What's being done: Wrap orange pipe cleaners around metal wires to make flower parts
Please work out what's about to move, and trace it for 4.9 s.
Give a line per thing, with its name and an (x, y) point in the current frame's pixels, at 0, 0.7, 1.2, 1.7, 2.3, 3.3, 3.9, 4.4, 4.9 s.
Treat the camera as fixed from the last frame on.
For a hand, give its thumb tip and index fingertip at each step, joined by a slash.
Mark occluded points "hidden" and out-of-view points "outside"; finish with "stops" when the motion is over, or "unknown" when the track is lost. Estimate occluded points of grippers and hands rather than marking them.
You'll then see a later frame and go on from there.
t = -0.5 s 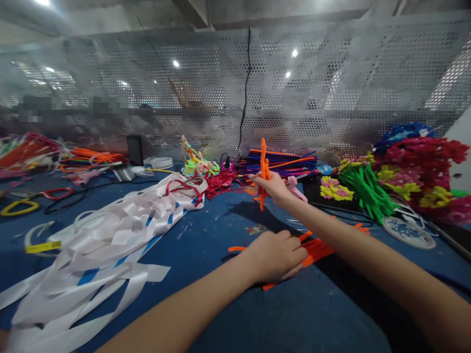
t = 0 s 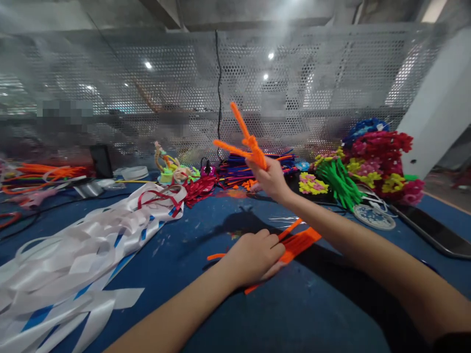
bundle of long orange pipe cleaners: (283, 251) (286, 238) (265, 228) (273, 234) (271, 233) (274, 235) (256, 251) (255, 251) (235, 231)
bunch of short orange wrapped stems: (250, 149) (317, 175) (330, 181) stops
left hand: (285, 267)/(276, 257) (280, 251)/(281, 240) (248, 228)/(258, 226) (278, 243)/(283, 243) (277, 245)/(278, 250) (286, 252)/(286, 233) (290, 264)/(288, 251) (290, 264)/(289, 251) (262, 229)/(264, 225)
right hand: (250, 159)/(256, 172) (316, 184)/(320, 174) (315, 216)/(312, 214) (317, 211)/(314, 200) (318, 207)/(318, 191) (319, 225)/(312, 218) (318, 224)/(308, 215) (317, 225)/(316, 224) (335, 206)/(333, 211)

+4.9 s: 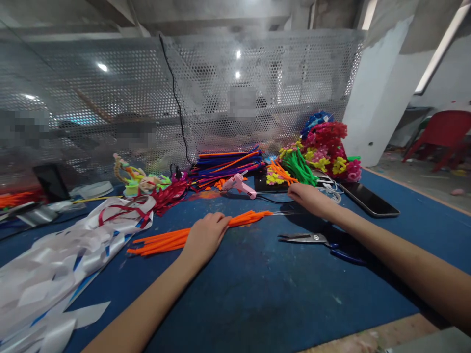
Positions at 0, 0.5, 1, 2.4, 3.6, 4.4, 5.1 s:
thin metal wire: (278, 201) (277, 233) (273, 216) (270, 238) hidden hidden hidden
single orange pipe cleaner: hidden hidden (237, 146) (365, 276) (309, 273) (308, 280) (304, 279)
single orange pipe cleaner: hidden hidden hidden (213, 199) (215, 200) (186, 180) hidden
left hand: (228, 226)/(231, 222) (199, 201)/(200, 198) (209, 179)/(212, 183) (269, 226)/(270, 228) (211, 203)/(214, 197) (185, 185)/(190, 181) (159, 209)/(158, 212)
right hand: (290, 195)/(290, 199) (298, 246)/(300, 239) (282, 219)/(273, 217) (290, 237)/(282, 237) (290, 260)/(279, 259) (292, 267)/(281, 266) (289, 265)/(278, 264)

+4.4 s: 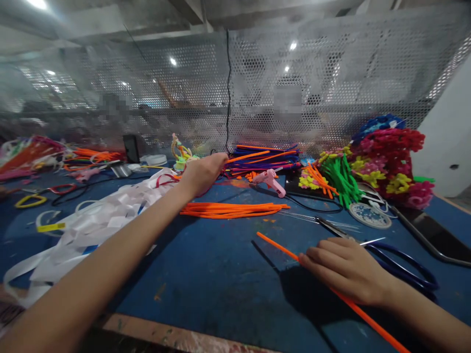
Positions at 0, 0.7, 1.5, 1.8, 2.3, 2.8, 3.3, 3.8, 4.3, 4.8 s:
thin metal wire: hidden hidden hidden hidden hidden (300, 241) (306, 233) (312, 225) (301, 236) (279, 252)
single orange pipe cleaner: (331, 288) (327, 285) (362, 312) (381, 302) (398, 305) (451, 279) (428, 318) (392, 307) (387, 315) (436, 285)
left hand: (223, 167)/(228, 164) (198, 183)/(196, 185) (301, 261)/(298, 257) (305, 230)/(297, 233) (322, 230)/(317, 235) (317, 239)/(314, 242) (309, 233)/(306, 237) (320, 247)/(315, 256) (317, 242)/(311, 243) (297, 240)/(305, 239)
right hand: (315, 270)/(302, 265) (312, 266)/(299, 262) (315, 264)/(313, 266) (316, 235)/(317, 243) (328, 231)/(325, 232) (330, 243)/(322, 245) (326, 240)/(318, 238) (332, 237)/(327, 233) (320, 243)/(316, 240) (315, 244)/(312, 245)

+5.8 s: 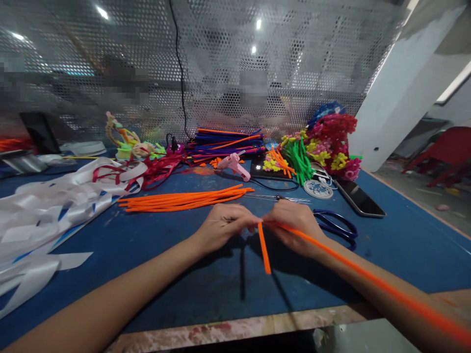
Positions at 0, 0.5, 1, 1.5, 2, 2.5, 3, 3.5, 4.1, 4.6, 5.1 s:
thin metal wire: (247, 222) (234, 229) (236, 218) (248, 217) (236, 229) (244, 215) (241, 216) (243, 219) (243, 217) (237, 230) (238, 220)
single orange pipe cleaner: (350, 266) (331, 270) (329, 273) (342, 267) (338, 278) (329, 277) (332, 280) (329, 282) (323, 277) (354, 268) (327, 276)
left hand: (257, 219)/(262, 227) (259, 224)/(254, 227) (266, 221)/(263, 218) (257, 212)/(262, 214) (260, 224)/(259, 224) (262, 218)/(259, 212) (261, 215)/(262, 219) (259, 223)/(259, 221) (260, 213)/(262, 217) (252, 222)/(260, 223) (257, 219)/(260, 217)

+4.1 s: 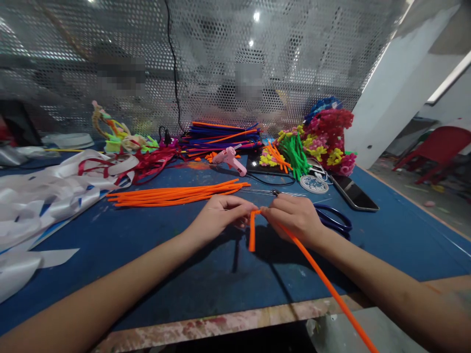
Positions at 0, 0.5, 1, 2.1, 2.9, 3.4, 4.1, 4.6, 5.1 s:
thin metal wire: (238, 211) (231, 224) (232, 214) (238, 209) (237, 215) (233, 211) (236, 211) (241, 211) (240, 215)
single orange pipe cleaner: (318, 270) (349, 259) (322, 268) (310, 266) (298, 264) (303, 266) (304, 269) (297, 269) (301, 268)
left hand: (256, 207)/(257, 211) (248, 216)/(255, 217) (253, 213)/(256, 211) (251, 202)/(252, 209) (256, 216)/(248, 213) (254, 213)/(246, 199) (250, 207)/(251, 211) (253, 207)/(251, 212) (250, 216)/(251, 218)
right hand: (267, 214)/(265, 216) (265, 213)/(264, 218) (266, 211)/(264, 213) (261, 212)/(255, 213) (262, 213)/(256, 216) (262, 213)/(255, 217) (261, 213)/(254, 214) stops

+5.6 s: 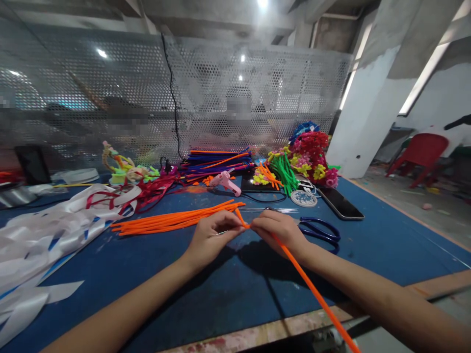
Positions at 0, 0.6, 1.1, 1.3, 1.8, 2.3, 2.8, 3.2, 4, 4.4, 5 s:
thin metal wire: (232, 230) (240, 226) (239, 243) (239, 237) (236, 241) (240, 228) (239, 233) (237, 229) (240, 224) (241, 225) (241, 228)
single orange pipe cleaner: (303, 276) (301, 271) (298, 282) (296, 281) (293, 281) (300, 275) (294, 283) (296, 279) (302, 275) (302, 277) (295, 281)
left hand: (244, 230)/(240, 227) (241, 220)/(247, 232) (249, 245)/(240, 253) (245, 236)/(236, 244) (249, 238)/(244, 244) (234, 212)/(245, 232) (244, 234)/(239, 237) (246, 231)/(246, 234) (237, 213)/(241, 229) (236, 212)/(240, 228) (241, 230)/(240, 232)
right hand: (256, 228)/(250, 229) (263, 225)/(255, 224) (256, 243)/(252, 242) (256, 235)/(251, 234) (256, 240)/(254, 239) (262, 225)/(254, 226) (257, 236)/(254, 236) (260, 232)/(255, 231) (265, 224)/(256, 224) (264, 225)/(255, 226) (259, 229)/(253, 228)

